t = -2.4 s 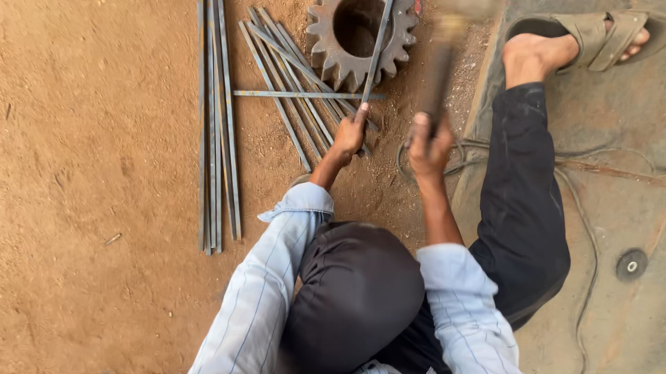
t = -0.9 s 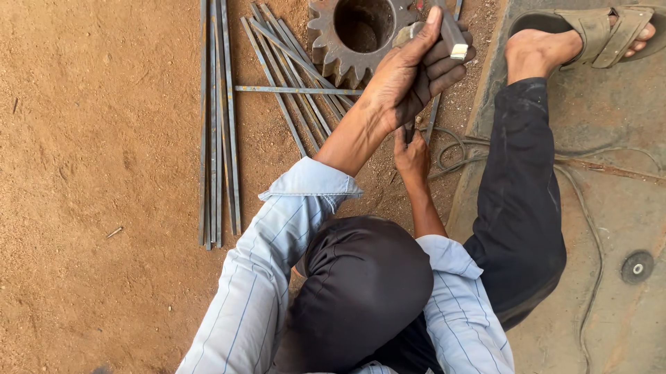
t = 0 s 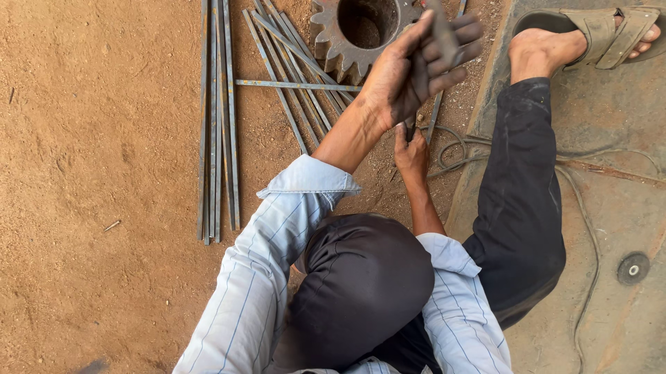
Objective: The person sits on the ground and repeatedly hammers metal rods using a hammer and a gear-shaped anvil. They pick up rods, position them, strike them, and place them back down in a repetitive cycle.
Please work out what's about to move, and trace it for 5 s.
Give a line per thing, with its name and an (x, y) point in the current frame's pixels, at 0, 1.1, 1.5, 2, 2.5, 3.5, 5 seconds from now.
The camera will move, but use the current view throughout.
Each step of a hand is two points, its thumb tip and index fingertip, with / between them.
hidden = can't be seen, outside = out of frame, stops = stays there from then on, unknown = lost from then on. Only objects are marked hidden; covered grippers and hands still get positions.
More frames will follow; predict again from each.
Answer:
hammer: (410, 125) (422, 59) (401, 72) (403, 72) (413, 68) (389, 51) (399, 79)
square metal rod: (441, 29) (347, 91) (231, 199) outside (318, 133) (307, 144) (347, 64)
left hand: (417, 15)/(463, 18) (290, 195)/(287, 198) (140, 301)/(164, 271) (252, 95)/(243, 100) (285, 197)/(288, 201) (271, 202)/(271, 200) (319, 109)/(320, 133)
right hand: (399, 123)/(403, 130) (405, 110)/(415, 123) (390, 113)/(399, 126) (391, 112)/(401, 128) (401, 115)/(395, 132) (386, 110)/(387, 129) (392, 126)/(391, 145)

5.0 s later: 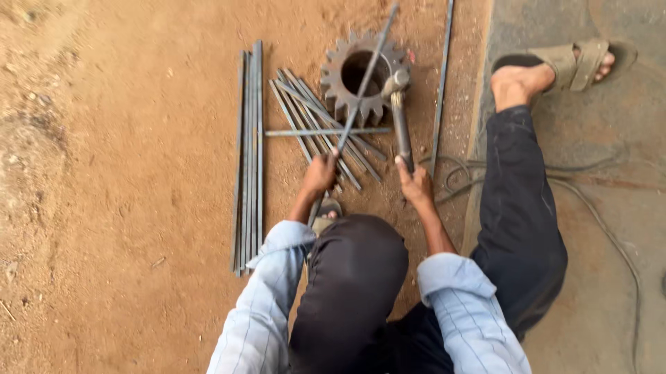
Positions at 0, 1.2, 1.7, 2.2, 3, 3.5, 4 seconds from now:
hammer: (400, 119) (405, 164) (407, 127) (421, 91) (418, 96) (413, 102) (416, 120)
square metal rod: (354, 112) (418, 62) (380, 98) (372, 123) (429, 75) (445, 83) (384, 112)
left hand: (333, 150)/(335, 171) (409, 64)/(439, 64) (369, 132)/(388, 144) (342, 198)/(342, 207) (419, 76)/(448, 81) (432, 77)/(449, 96) (375, 127)/(385, 143)
right hand: (398, 159)/(400, 176) (400, 164)/(398, 182) (409, 164)/(402, 180) (408, 139)/(412, 144) (407, 161)/(419, 159) (399, 171)/(415, 174) (410, 157)/(413, 169)

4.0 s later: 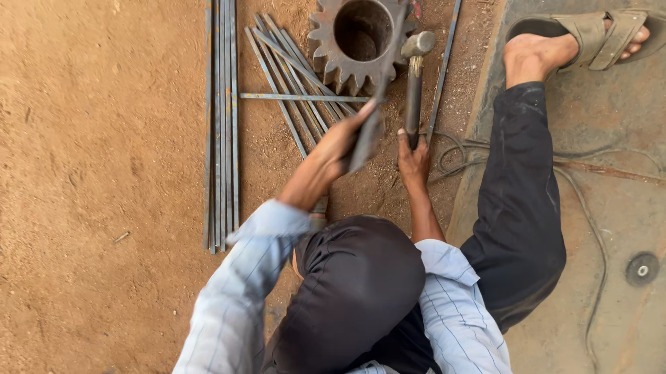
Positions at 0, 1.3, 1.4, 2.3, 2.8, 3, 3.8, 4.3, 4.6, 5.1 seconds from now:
hammer: (414, 88) (418, 81) (408, 88) (410, 84) (406, 86) (405, 87) (401, 116) (402, 131) stops
square metal rod: (383, 83) (431, 71) stops
rusty square metal rod: hidden hidden hidden (230, 137) (244, 113) (275, 100) (401, 42) (439, 30) (440, 33) (435, 39)
left hand: (372, 100)/(381, 119) (374, 178)/(374, 171) (313, 169)/(310, 168) (241, 184)/(233, 187) (251, 184)/(258, 199) (271, 171)/(279, 178) (390, 48)/(418, 54) (416, 15)/(458, 12) (415, 20)/(451, 20) (416, 20)/(446, 27)
right hand: (403, 131)/(405, 142) (407, 132)/(413, 145) (400, 133)/(412, 146) (405, 129)/(411, 137) (399, 132)/(406, 135) (398, 136)/(404, 145) (393, 139)/(400, 147) stops

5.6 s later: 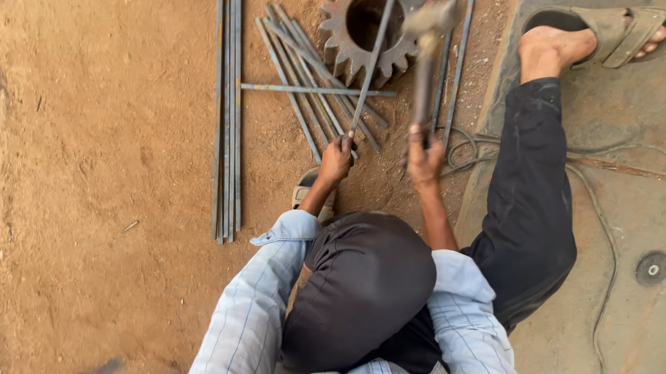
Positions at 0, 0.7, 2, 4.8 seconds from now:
hammer: (425, 71) (492, 59) (413, 46) (395, 89)
rusty square metal rod: (373, 64) (365, 78) (338, 108) hidden
left hand: (350, 133)/(353, 147) (335, 162)/(331, 153) (280, 212)/(279, 226) unknown
right hand: (414, 129)/(406, 139) (463, 103)/(453, 99) (401, 102)/(411, 106) (379, 141)/(396, 145)

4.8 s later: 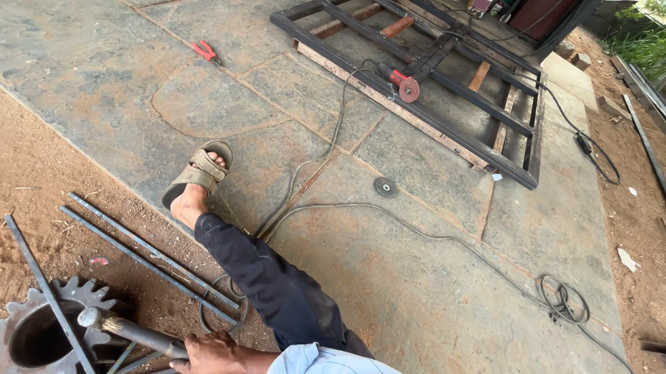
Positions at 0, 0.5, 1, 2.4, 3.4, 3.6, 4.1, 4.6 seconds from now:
hammer: (133, 332) (163, 324) (198, 330) (134, 247) (162, 290) (157, 292) (140, 282) (140, 280)
rusty square metal rod: hidden hidden (38, 280) (100, 323) (101, 312) (77, 318) (59, 272) (61, 277)
right hand: (171, 369)/(194, 346) (197, 355)/(216, 347) (206, 352)/(222, 336) (157, 311)/(166, 316) (192, 311)/(214, 312) (186, 318)/(212, 318) (200, 324)/(215, 316) (199, 328)/(216, 313)

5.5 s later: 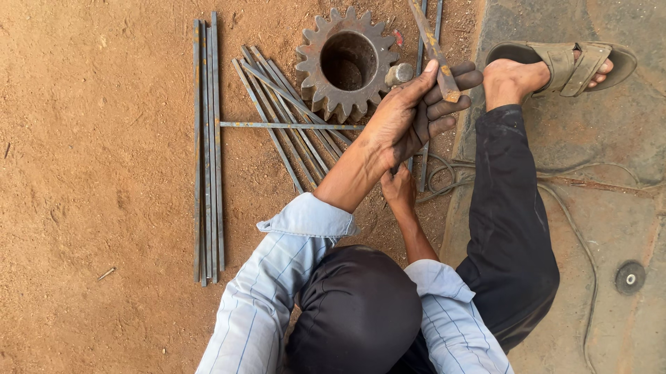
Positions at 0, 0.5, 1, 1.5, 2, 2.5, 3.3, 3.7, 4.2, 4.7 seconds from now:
hammer: (399, 81) (399, 80) (400, 112) (425, 85) (404, 74) (393, 109) (389, 111) (390, 112) (397, 128) (398, 136)
rusty square metal rod: (433, 47) (430, 50) (357, 99) (343, 126) (332, 143) (290, 208) (287, 43) (343, 78) (387, 42) (389, 46)
left hand: (428, 62)/(464, 68) (424, 60)/(450, 82) (303, 200)/(306, 222) (292, 235)/(289, 260) (281, 251)/(285, 257) (232, 314)/(242, 296) (293, 155)/(286, 160) (324, 152)/(327, 167) (391, 70)/(422, 63) (385, 53)/(413, 67)
right hand: (382, 159)/(392, 166) (381, 161)/(391, 163) (393, 146)/(392, 157) (404, 139)/(399, 134) (390, 134)/(394, 136) (388, 148)/(400, 153) (383, 149)/(394, 153) (385, 152)/(391, 160) (388, 152)/(400, 159) (388, 154)/(398, 163)

